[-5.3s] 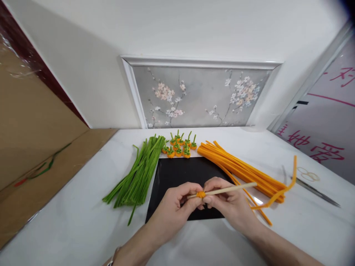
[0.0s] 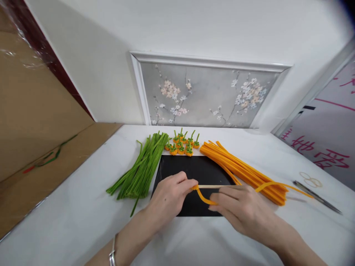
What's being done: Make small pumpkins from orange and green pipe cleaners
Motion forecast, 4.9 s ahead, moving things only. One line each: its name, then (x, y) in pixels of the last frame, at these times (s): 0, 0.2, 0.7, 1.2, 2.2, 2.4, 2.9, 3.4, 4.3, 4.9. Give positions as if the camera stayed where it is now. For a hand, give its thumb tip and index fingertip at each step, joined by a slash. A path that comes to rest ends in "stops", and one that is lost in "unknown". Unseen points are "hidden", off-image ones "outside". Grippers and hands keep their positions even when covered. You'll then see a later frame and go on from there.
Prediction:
wooden stick: (204, 187) (203, 193) (219, 204) (204, 183) (203, 183) (196, 178) (208, 199) (210, 195) (214, 201) (212, 192)
orange pipe cleaner: (213, 202) (216, 191) (211, 191) (221, 202) (201, 189) (207, 200) (210, 184) (207, 194) (216, 184) (205, 194)
left hand: (190, 185)/(198, 185) (191, 190)/(201, 192) (197, 196)/(209, 200) (193, 188)/(203, 183) (197, 190)/(203, 190) (189, 182)/(196, 183) (197, 197)/(201, 203) (198, 196)/(211, 193) (206, 203)/(213, 211) (201, 197)/(210, 195)
right hand: (212, 204)/(217, 210) (215, 193)/(213, 191) (213, 189)/(214, 199) (209, 187)/(206, 188) (202, 195)/(200, 199) (207, 203)/(212, 211) (210, 184)/(208, 182) (209, 195)/(216, 204) (218, 181)/(214, 181) (210, 200)/(213, 210)

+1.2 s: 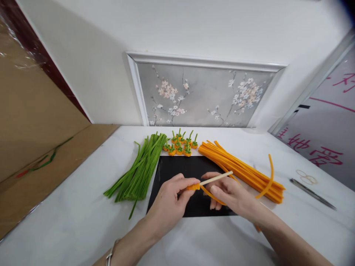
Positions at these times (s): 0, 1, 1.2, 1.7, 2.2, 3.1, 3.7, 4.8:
wooden stick: (203, 183) (202, 183) (195, 178) (208, 199) (210, 195) (213, 201) (211, 193) (208, 201)
orange pipe cleaner: (221, 202) (200, 189) (207, 200) (210, 185) (207, 194) (215, 185) (205, 195) (207, 187)
left hand: (192, 189)/(202, 184) (197, 191)/(203, 190) (188, 183)/(195, 184) (196, 198)/(201, 204) (198, 197)/(211, 193) (206, 203)/(212, 211) (201, 198)/(210, 195) (195, 204)/(199, 212)
right hand: (208, 188)/(205, 189) (201, 196)/(199, 200) (207, 204)/(211, 212) (210, 184)/(208, 182) (208, 195)/(215, 204) (217, 182)/(213, 182) (210, 200)/(212, 210) (208, 187)/(208, 191)

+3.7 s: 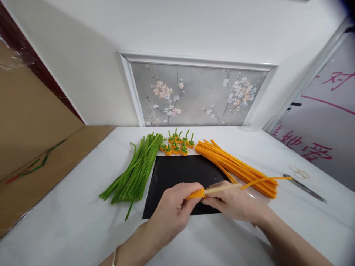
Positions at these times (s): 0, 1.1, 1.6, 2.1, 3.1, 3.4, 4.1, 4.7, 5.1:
wooden stick: (206, 191) (204, 200) (205, 195) (197, 186) (207, 203) (200, 189) (194, 188) (189, 182) (199, 194)
orange pipe cleaner: (201, 194) (203, 186) (202, 195) (205, 213) (205, 199) (207, 193) (200, 198) (196, 194) (201, 184)
left hand: (197, 197)/(205, 194) (191, 203)/(196, 211) (197, 199)/(199, 204) (192, 191)/(199, 188) (198, 208)/(204, 198) (195, 194)/(203, 193) (193, 192)/(196, 196) (183, 186)/(192, 186) (188, 192)/(193, 200)
right hand: (206, 199)/(209, 209) (203, 186)/(203, 189) (207, 189)/(220, 200) (210, 223)/(221, 233) (204, 192)/(209, 202) (209, 200)/(203, 186) (205, 190)/(200, 188) (205, 196)/(202, 198) (206, 177)/(204, 179)

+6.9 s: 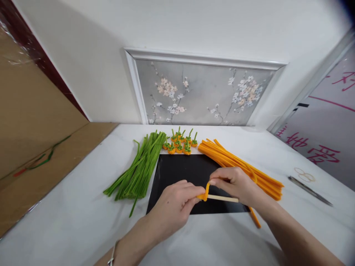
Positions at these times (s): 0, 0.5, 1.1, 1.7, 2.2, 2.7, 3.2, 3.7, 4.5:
wooden stick: (204, 197) (201, 191) (195, 182) (200, 191) (202, 198) (195, 185) (197, 191) (200, 195) (198, 193)
orange pipe cleaner: (207, 188) (203, 188) (198, 193) (204, 184) (205, 190) (199, 195) (203, 190) (202, 194) (203, 199)
left hand: (198, 196)/(204, 205) (199, 191)/(204, 194) (192, 182)/(198, 179) (200, 193)/(201, 194) (200, 197)/(199, 202) (190, 187)/(199, 181) (196, 191)/(201, 188) (200, 194)/(206, 186) (195, 196)/(200, 192)
right hand: (209, 181)/(211, 186) (208, 188)/(215, 199) (206, 206)/(213, 215) (212, 175)/(211, 176) (208, 183)/(207, 186) (207, 208)/(209, 211) (212, 186)/(209, 187) (205, 194)/(210, 201) (212, 196)/(212, 201)

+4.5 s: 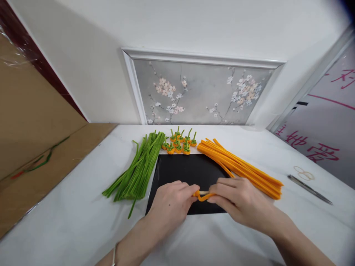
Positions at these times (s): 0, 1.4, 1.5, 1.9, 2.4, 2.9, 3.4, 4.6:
wooden stick: (197, 193) (193, 189) (192, 187) (188, 178) (198, 193) (199, 197) (192, 183) (196, 193)
orange pipe cleaner: (202, 199) (198, 194) (198, 192) (195, 187) (202, 190) (203, 196) (197, 192) (200, 193)
left hand: (194, 196)/(200, 192) (193, 190)/(197, 193) (193, 188)/(197, 192) (186, 181)/(191, 182) (196, 194)/(196, 195) (198, 198)/(207, 191) (188, 185)/(195, 181) (200, 193)/(202, 186)
right hand: (211, 196)/(211, 201) (209, 189)/(204, 187) (203, 197)/(200, 180) (207, 198)/(209, 207) (209, 182)/(206, 183) (206, 186)/(208, 194) (207, 208)/(217, 219) (208, 191)/(211, 201)

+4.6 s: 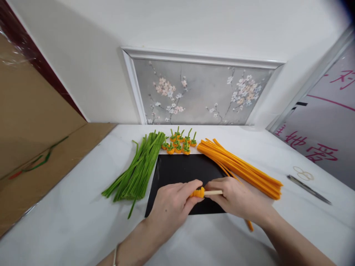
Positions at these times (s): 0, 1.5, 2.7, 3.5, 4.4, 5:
wooden stick: (196, 194) (197, 194) (195, 188) (201, 200) (191, 184) (190, 194)
left hand: (200, 193)/(202, 186) (200, 195)/(202, 199) (194, 191)/(198, 188) (204, 200)/(201, 204) (190, 186)/(195, 184) (201, 198)/(200, 194)
right hand: (208, 191)/(211, 201) (210, 187)/(205, 194) (209, 193)/(212, 197) (205, 178)/(209, 183) (208, 205)/(216, 216) (209, 180)/(210, 188)

